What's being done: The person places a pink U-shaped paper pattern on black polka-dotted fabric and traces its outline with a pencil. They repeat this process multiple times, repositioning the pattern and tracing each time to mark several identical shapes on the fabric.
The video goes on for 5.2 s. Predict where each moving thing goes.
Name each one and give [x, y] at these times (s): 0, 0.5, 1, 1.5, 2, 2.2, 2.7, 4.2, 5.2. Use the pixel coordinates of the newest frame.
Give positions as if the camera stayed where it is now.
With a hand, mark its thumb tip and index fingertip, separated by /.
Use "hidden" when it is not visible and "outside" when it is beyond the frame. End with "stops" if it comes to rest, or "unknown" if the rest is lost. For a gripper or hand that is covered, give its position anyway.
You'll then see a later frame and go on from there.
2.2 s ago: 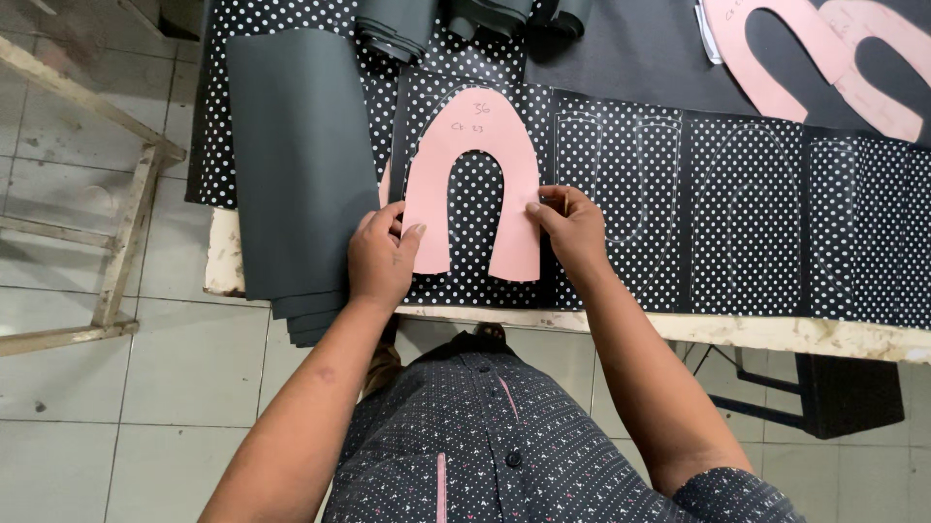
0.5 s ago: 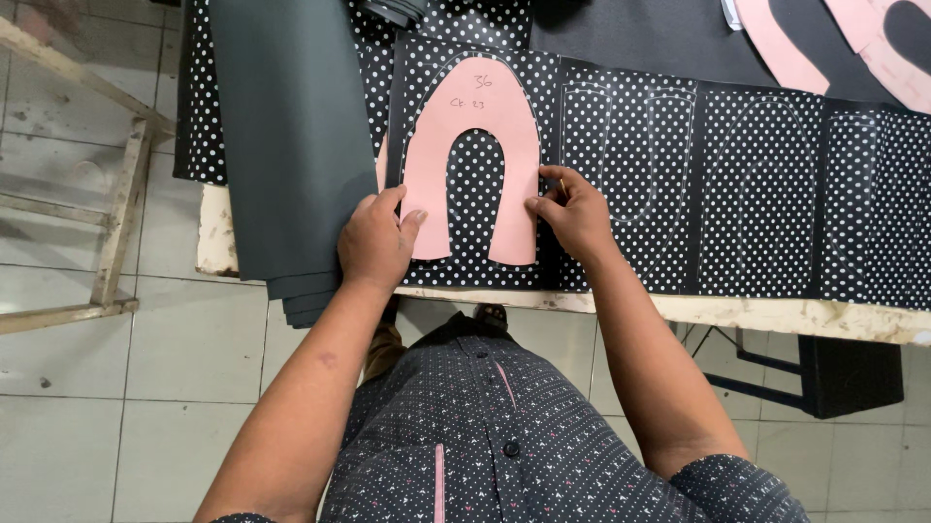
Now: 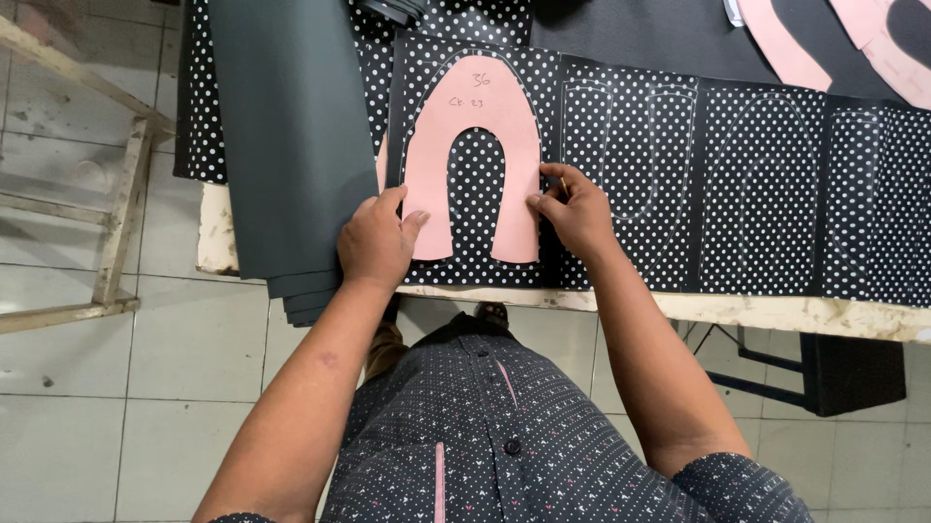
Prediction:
thin yellow pencil: [561, 185] [561, 185] [561, 187] hidden hidden hidden hidden [572, 173] [569, 167]
left hand: [425, 215]/[403, 193] [426, 217]/[402, 193] [424, 218]/[404, 191] [443, 191]/[445, 160] [441, 186]/[444, 154] [442, 185]/[441, 149] [440, 174]/[443, 132] [426, 177]/[407, 143] [426, 170]/[411, 138]
right hand: [530, 197]/[542, 168] [532, 195]/[542, 165] [529, 197]/[542, 160] [533, 201]/[544, 162] [532, 203]/[544, 160] [533, 201]/[545, 160] [531, 191]/[543, 149] [533, 170]/[539, 176] [524, 163]/[534, 168]

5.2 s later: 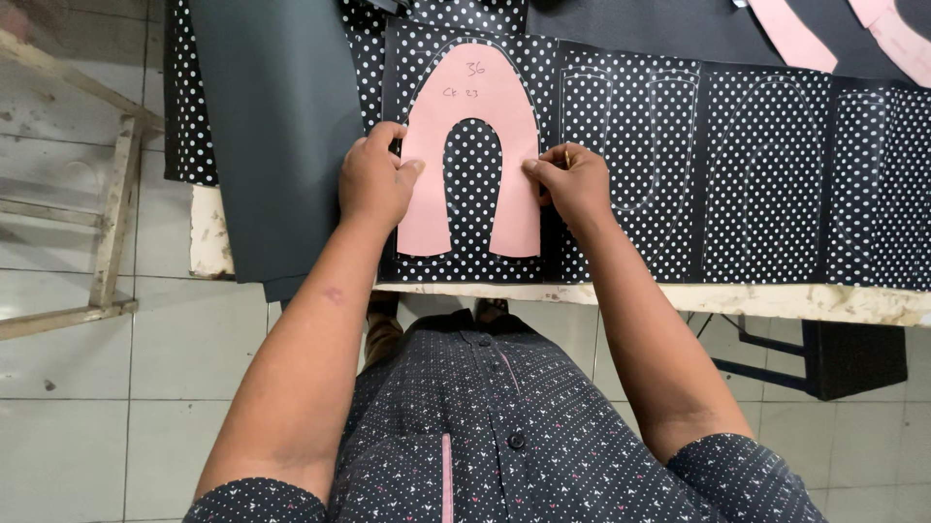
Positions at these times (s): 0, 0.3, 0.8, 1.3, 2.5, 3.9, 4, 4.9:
left hand: [420, 163]/[403, 131] [419, 162]/[402, 130] [418, 163]/[401, 131] [421, 165]/[404, 136] [424, 164]/[405, 130] [479, 195]/[470, 146] [477, 195]/[454, 143] [513, 226]/[493, 162]
right hand: [520, 154]/[530, 159] [518, 153]/[531, 158] [519, 153]/[532, 158] [523, 149]/[531, 155] [524, 151]/[533, 158] [503, 171]/[501, 145] [505, 169]/[499, 145] [555, 193]/[552, 184]

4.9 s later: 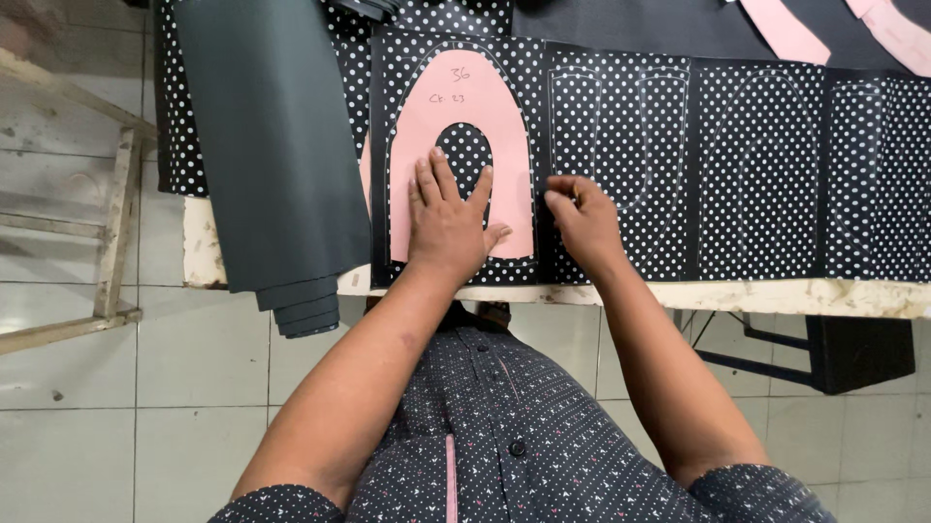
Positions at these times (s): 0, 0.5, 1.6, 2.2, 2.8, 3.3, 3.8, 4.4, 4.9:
thin yellow pencil: hidden [501, 174] [392, 136] [432, 47] [518, 96] [545, 232] [543, 261] [501, 263] [497, 247]
left hand: [508, 228]/[487, 164] [507, 218]/[487, 165] [513, 204]/[467, 151] [483, 201]/[493, 121] [486, 214]/[502, 126] [500, 233]/[506, 141] [498, 231]/[501, 138] [496, 232]/[499, 141] [493, 220]/[500, 140]
right hand: [550, 193]/[547, 184] [510, 180]/[505, 173] [371, 122]/[379, 116] [413, 32]/[425, 31] [518, 90]/[525, 93] [547, 236]/[549, 234] [547, 262]/[548, 261] [499, 265]/[501, 262] [496, 251]/[497, 246]

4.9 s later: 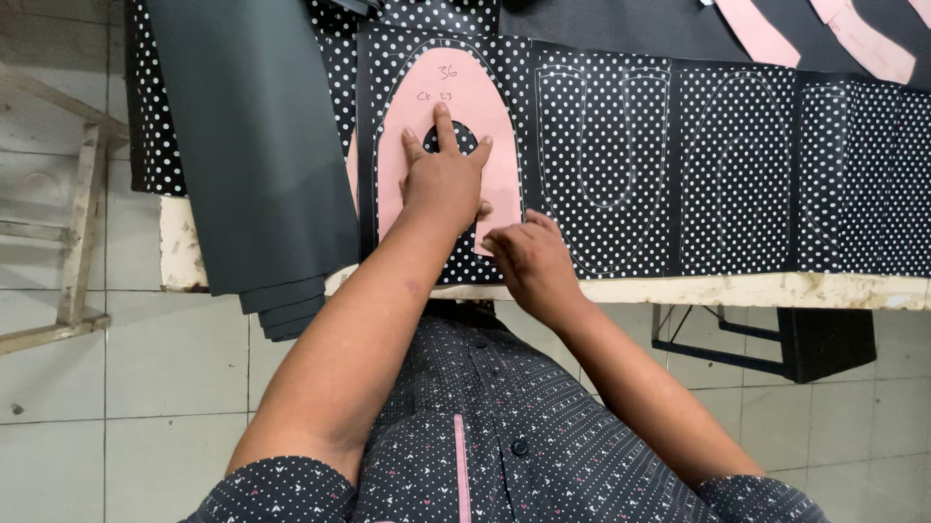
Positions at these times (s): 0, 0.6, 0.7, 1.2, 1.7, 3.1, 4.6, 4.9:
thin yellow pencil: [490, 243] [493, 176] [492, 177] [481, 122] [433, 145] [452, 255] [414, 250] [431, 261]
left hand: [485, 216]/[491, 136] [411, 175]/[435, 130] [408, 177]/[427, 127] [407, 165]/[426, 123] [393, 176]/[424, 125] [423, 236]/[426, 163] [427, 227]/[428, 161] [422, 234]/[429, 162]
right hand: [489, 246]/[490, 241] [492, 175]/[497, 175] [492, 176]/[498, 178] [474, 112]/[484, 112] [431, 145]/[439, 143] [460, 266]/[459, 259] [414, 274]/[410, 261] [431, 272]/[435, 265]

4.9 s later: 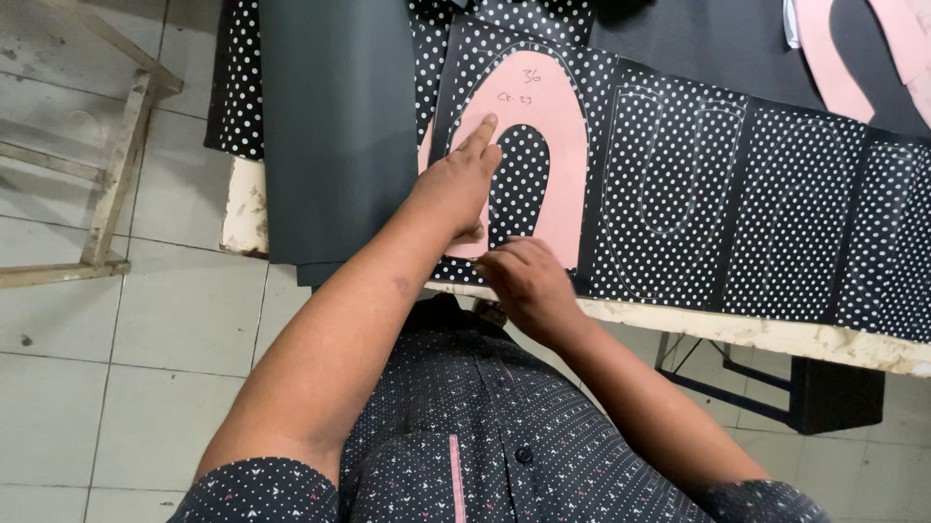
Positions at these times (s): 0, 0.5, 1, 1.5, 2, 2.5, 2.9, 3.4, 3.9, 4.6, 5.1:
pink U-shaped paper pattern marked 36: [522, 110] [519, 106] [379, 142] [362, 45] [318, 90] [284, 106] [287, 110] [290, 116] [280, 108] [422, 44] [515, 76]
thin yellow pencil: [480, 261] hidden hidden hidden [595, 196] [564, 86] [561, 98] [561, 100] [631, 181] [665, 346] [664, 341]
left hand: [469, 233]/[489, 163] [468, 223]/[442, 186] [326, 195]/[339, 193] [275, 91]/[332, 120] [295, 92]/[349, 131] [294, 123]/[331, 147] [298, 122]/[336, 147] [301, 136]/[336, 150] [291, 126]/[326, 151] [357, 99]/[360, 96] [451, 121]/[437, 101]
right hand: [479, 273]/[484, 267] [569, 246]/[575, 239] [530, 316]/[517, 297] [544, 252]/[554, 217] [619, 161]/[574, 192] [540, 85]/[541, 77] [536, 92]/[540, 90] [536, 93]/[539, 90] [609, 174]/[612, 168] [643, 324]/[652, 325] [642, 318]/[647, 319]

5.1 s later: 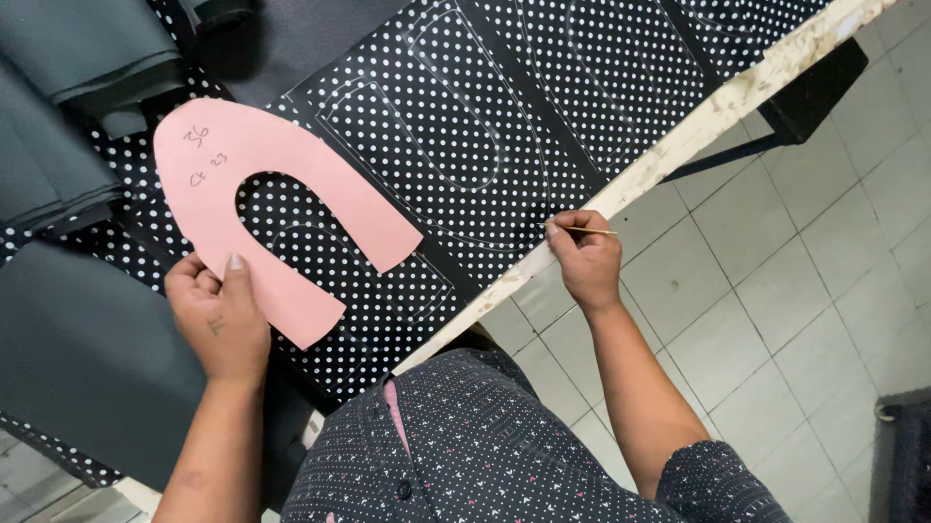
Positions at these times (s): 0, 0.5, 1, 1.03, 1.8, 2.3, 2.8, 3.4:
pink U-shaped paper pattern marked 36: [242, 163] [240, 166] [240, 163] [239, 162] [325, 109] [320, 121] [320, 124] [298, 132]
thin yellow pencil: [586, 230] [580, 232] [609, 223] [614, 219] outside outside outside [761, 5]
left hand: [232, 259]/[209, 250] [233, 263]/[211, 256] [233, 259]/[212, 253] [234, 259]/[212, 252] [319, 190]/[281, 198] [317, 196]/[284, 207] [316, 199]/[284, 211] [301, 214]/[268, 225]
right hand: [553, 228]/[559, 223] [549, 227]/[554, 223] [582, 217]/[586, 209] [587, 212]/[591, 205] outside outside outside [750, 1]/outside

